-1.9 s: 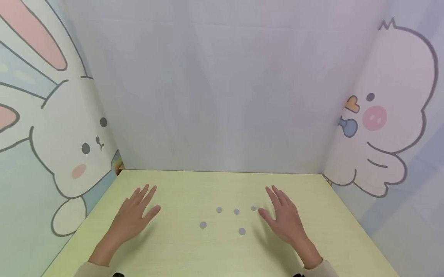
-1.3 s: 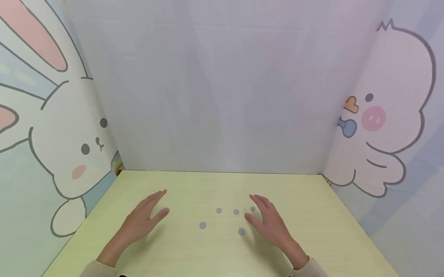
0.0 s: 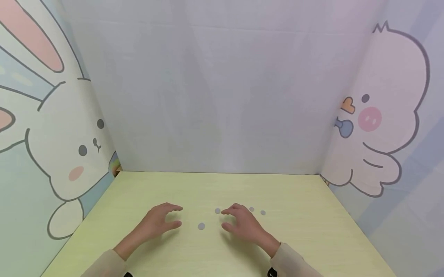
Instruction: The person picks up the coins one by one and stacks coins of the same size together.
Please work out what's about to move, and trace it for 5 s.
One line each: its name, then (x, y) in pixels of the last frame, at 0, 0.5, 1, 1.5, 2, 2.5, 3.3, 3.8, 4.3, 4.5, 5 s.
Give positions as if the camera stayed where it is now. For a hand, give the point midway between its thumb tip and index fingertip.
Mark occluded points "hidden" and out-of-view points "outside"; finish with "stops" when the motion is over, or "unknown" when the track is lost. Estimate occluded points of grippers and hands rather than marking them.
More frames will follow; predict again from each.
large silver coin: (201, 226) (201, 226) (201, 226) (201, 226) (200, 226) (198, 227) (191, 229) (186, 231) stops
left hand: (179, 219) (186, 224) (192, 228) (194, 229) (197, 229) (195, 230) (188, 232) (183, 234) stops
right hand: (222, 223) (213, 230) (206, 231) (203, 230) (202, 230) (199, 231) (191, 232) (187, 234) stops

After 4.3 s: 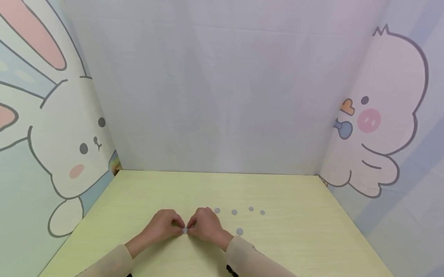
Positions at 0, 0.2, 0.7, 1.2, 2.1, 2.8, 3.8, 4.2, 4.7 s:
right hand: (186, 234) (185, 234) (186, 234) (194, 230) (234, 217) (244, 226) (241, 237) stops

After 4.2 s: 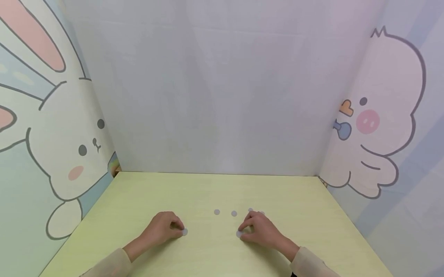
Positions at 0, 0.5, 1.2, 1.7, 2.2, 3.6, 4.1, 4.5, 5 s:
large silver coin: (239, 233) (239, 234) (239, 233) (238, 234) (238, 234) (205, 228) (198, 229) (193, 231) (186, 231)
right hand: (240, 238) (239, 239) (239, 238) (239, 238) (239, 237) (205, 232) (197, 233) (192, 234) (188, 236)

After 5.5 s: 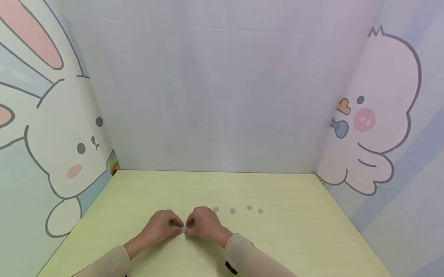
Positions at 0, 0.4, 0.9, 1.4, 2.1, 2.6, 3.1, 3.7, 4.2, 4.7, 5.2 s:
right hand: (185, 232) (183, 232) (185, 231) (185, 233) (185, 233) (184, 233) (184, 233) (184, 233) (184, 233) (189, 233) (205, 217)

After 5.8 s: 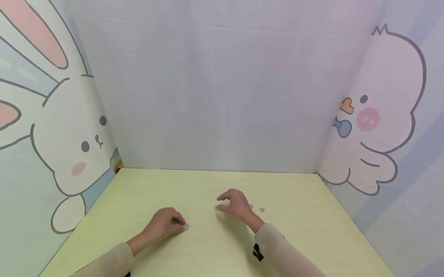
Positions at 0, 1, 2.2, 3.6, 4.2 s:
medium silver coin: (217, 208) (218, 208) (217, 210) (218, 221) (217, 225)
right hand: (217, 207) (218, 210) (217, 213) (217, 225) (218, 228)

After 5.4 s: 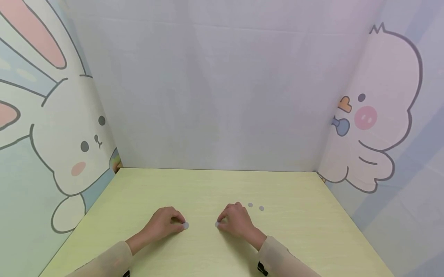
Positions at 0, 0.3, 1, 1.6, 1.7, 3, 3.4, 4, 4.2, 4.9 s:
left hand: (184, 229) (184, 228) (183, 229) (188, 222) (192, 222) (214, 228) stops
right hand: (217, 228) (217, 228) (217, 228) (217, 228) (217, 228) (218, 229) (218, 229) (218, 228) (218, 229) (236, 214)

